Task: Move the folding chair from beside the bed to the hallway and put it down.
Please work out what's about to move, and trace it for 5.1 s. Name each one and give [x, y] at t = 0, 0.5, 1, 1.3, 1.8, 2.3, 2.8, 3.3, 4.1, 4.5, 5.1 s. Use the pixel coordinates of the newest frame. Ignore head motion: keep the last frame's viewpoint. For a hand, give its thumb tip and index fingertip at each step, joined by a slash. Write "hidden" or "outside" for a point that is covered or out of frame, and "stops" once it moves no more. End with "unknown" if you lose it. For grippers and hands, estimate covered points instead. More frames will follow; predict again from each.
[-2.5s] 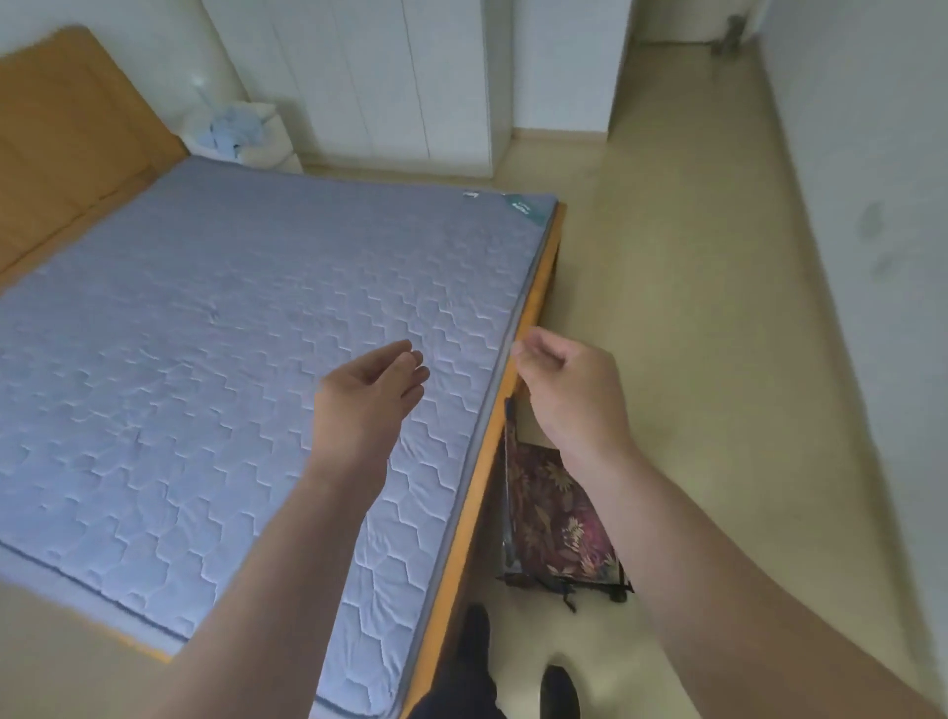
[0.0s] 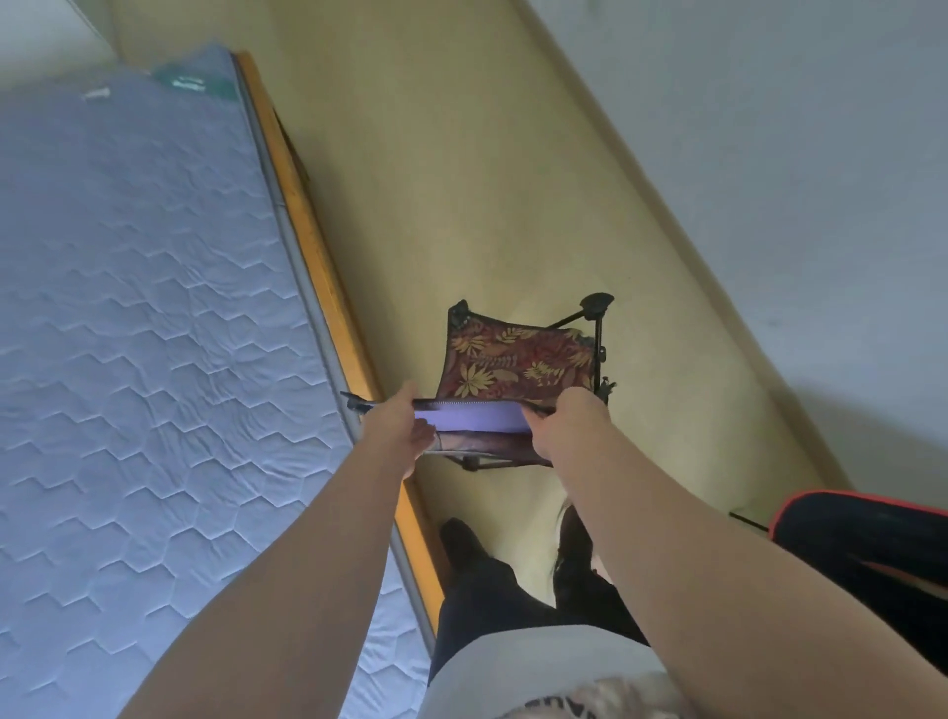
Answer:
floral folding chair: [515, 383] [570, 358] [652, 304] [676, 231] [747, 76] [740, 1] outside outside outside outside outside
left hand: [417, 384]/[424, 405] [443, 360]/[450, 388] [519, 330]/[528, 319] [569, 271]/[600, 260] [592, 153]/[637, 116] [623, 82]/[657, 33] outside outside outside outside outside
right hand: [535, 387]/[555, 413] [681, 368]/[658, 357] [824, 302]/[831, 291] [922, 238]/[918, 235] outside outside outside outside outside outside outside

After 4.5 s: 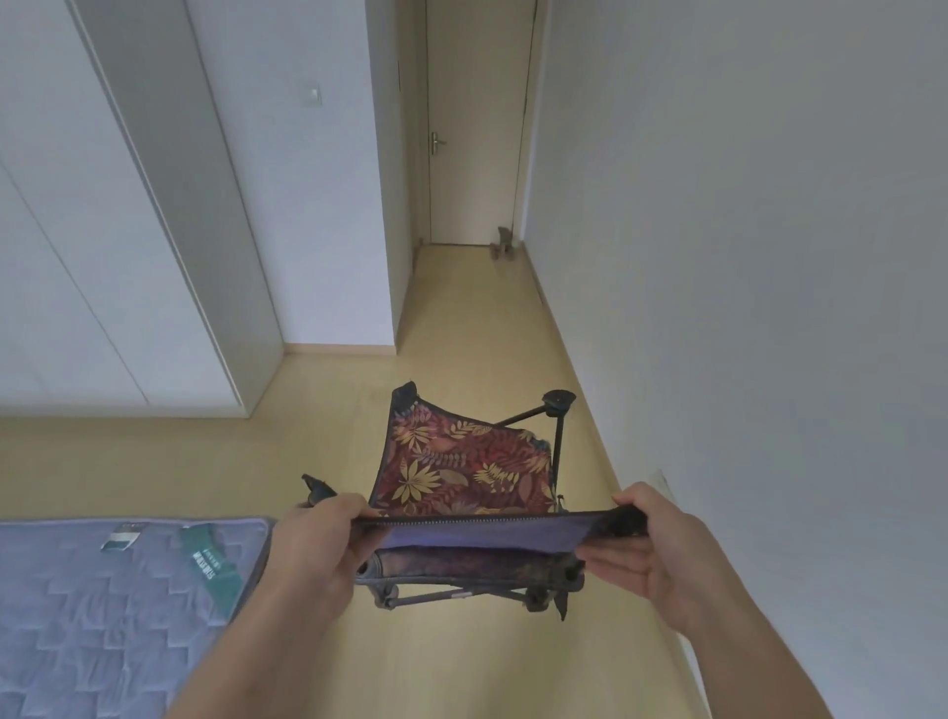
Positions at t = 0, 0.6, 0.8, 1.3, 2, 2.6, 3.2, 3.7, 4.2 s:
floral folding chair: [468, 497] [483, 329] [490, 294] [482, 245] [476, 214] [481, 185] [469, 169] [475, 163] [466, 158]
left hand: [366, 514]/[366, 506] [423, 331]/[422, 328] [436, 296]/[435, 295] [439, 248]/[440, 245] [443, 212]/[442, 211] [452, 185]/[452, 182] [445, 169]/[446, 165] [454, 162]/[455, 158] [446, 159]/[447, 157]
right hand: [605, 500]/[608, 511] [562, 325]/[563, 338] [559, 290]/[561, 302] [534, 238]/[538, 246] [515, 208]/[517, 216] [513, 178]/[514, 185] [497, 166]/[499, 171] [500, 160]/[501, 166] [489, 154]/[490, 159]

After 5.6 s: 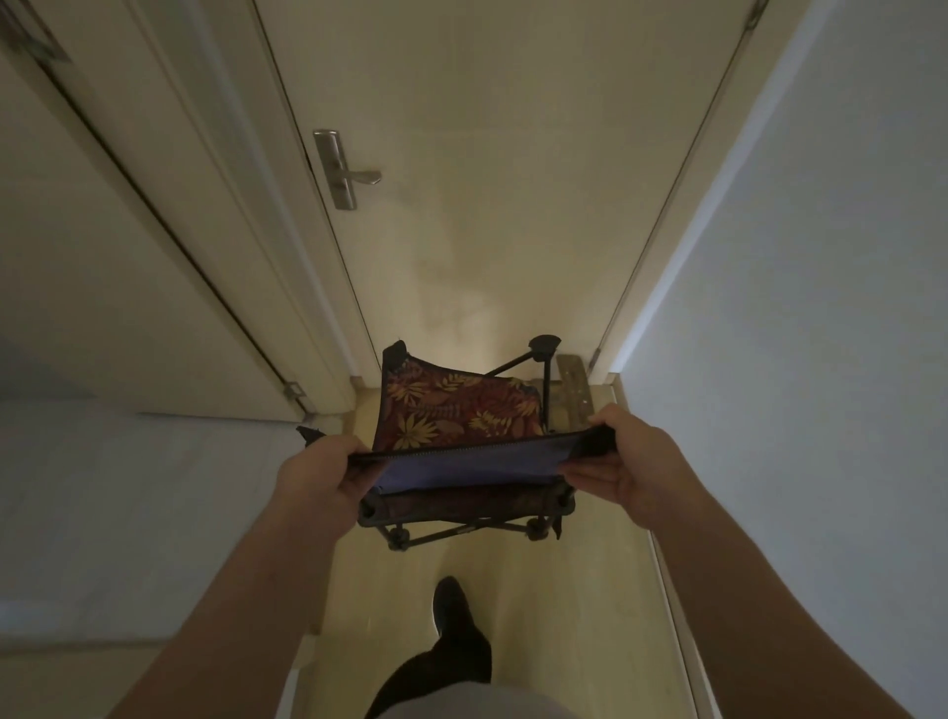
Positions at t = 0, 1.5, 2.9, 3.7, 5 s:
floral folding chair: [464, 445] [462, 395] [469, 375] [470, 362] [516, 204]
left hand: [363, 452]/[362, 454] [424, 432]/[419, 431] [406, 393]/[409, 404] [417, 383]/[409, 394] [497, 126]/[513, 133]
right hand: [583, 422]/[584, 429] [523, 421]/[521, 420] [531, 393]/[533, 402] [529, 376]/[522, 384] [638, 136]/[627, 157]

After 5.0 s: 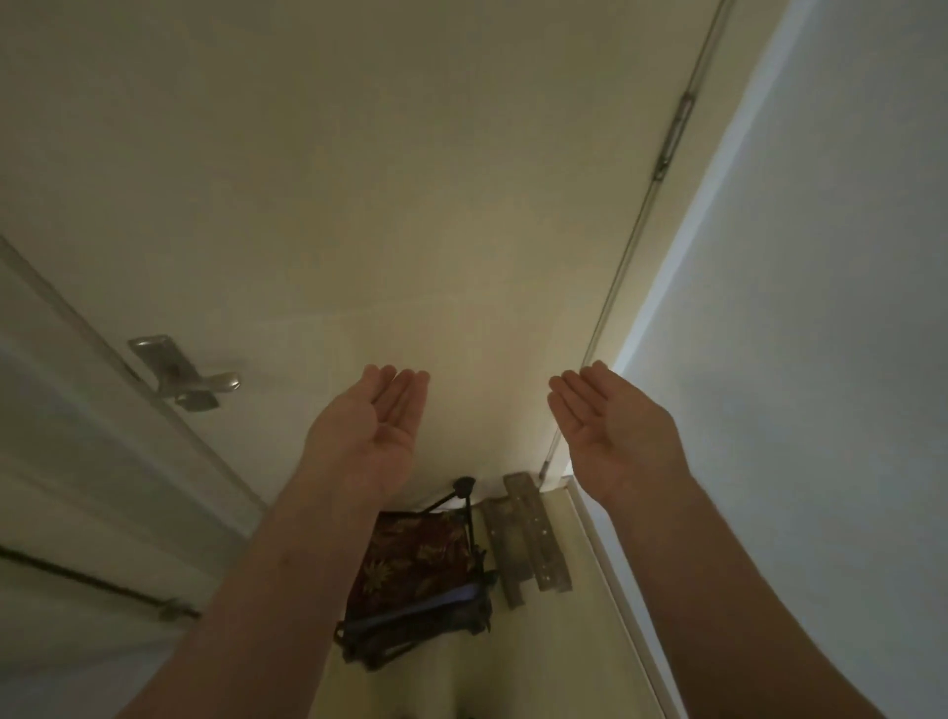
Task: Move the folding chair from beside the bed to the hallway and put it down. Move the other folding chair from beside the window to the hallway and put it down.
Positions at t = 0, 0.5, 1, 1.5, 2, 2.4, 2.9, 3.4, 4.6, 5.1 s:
left hand: [385, 372]/[409, 373] [586, 330]/[602, 341] outside unknown
right hand: [583, 373]/[570, 380] [821, 488]/[798, 476] unknown

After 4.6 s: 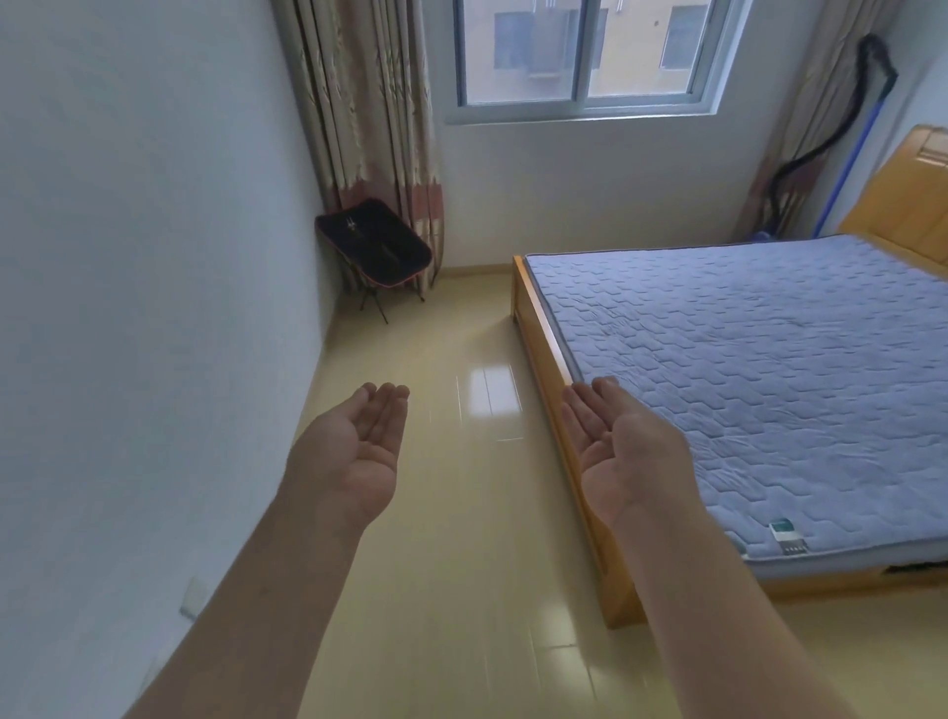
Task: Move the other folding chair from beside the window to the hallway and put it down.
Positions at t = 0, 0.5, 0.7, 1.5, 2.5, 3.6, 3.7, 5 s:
left hand: [374, 390]/[388, 387] [395, 261]/[405, 260] [402, 229]/[411, 229] [418, 168]/[423, 169] [410, 139]/[412, 140] [361, 143]/[362, 145] [358, 146]/[359, 149] [375, 196]/[374, 196]
right hand: [593, 386]/[583, 382] [519, 252]/[518, 254] [507, 223]/[506, 226] [485, 162]/[482, 168] [451, 135]/[450, 141] [385, 133]/[385, 137] [380, 134]/[380, 137] [368, 197]/[372, 201]

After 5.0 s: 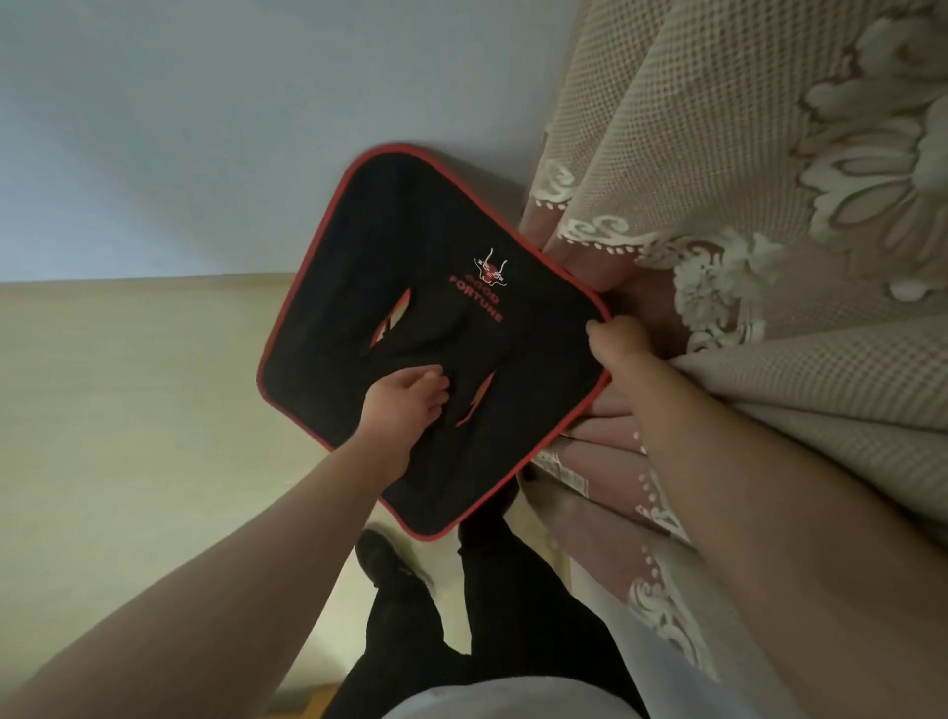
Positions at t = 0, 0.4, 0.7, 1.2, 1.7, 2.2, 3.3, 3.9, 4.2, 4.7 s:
black folding chair with red trim: [430, 338] [404, 347] [376, 355] [315, 371] [271, 396] [232, 398] [218, 374] [177, 421] [68, 450] outside
left hand: [431, 378]/[441, 371] [406, 407]/[419, 397] [377, 461]/[400, 427] [329, 472]/[343, 453] [158, 503]/[176, 502] outside/[63, 521] [0, 477]/outside outside outside outside
right hand: [589, 321]/[601, 332] [547, 335]/[546, 361] [507, 353]/[499, 378] [381, 398]/[362, 434] [187, 461]/[187, 501] [95, 410]/[151, 405] [290, 298]/[304, 283] [186, 330]/[175, 293] outside outside

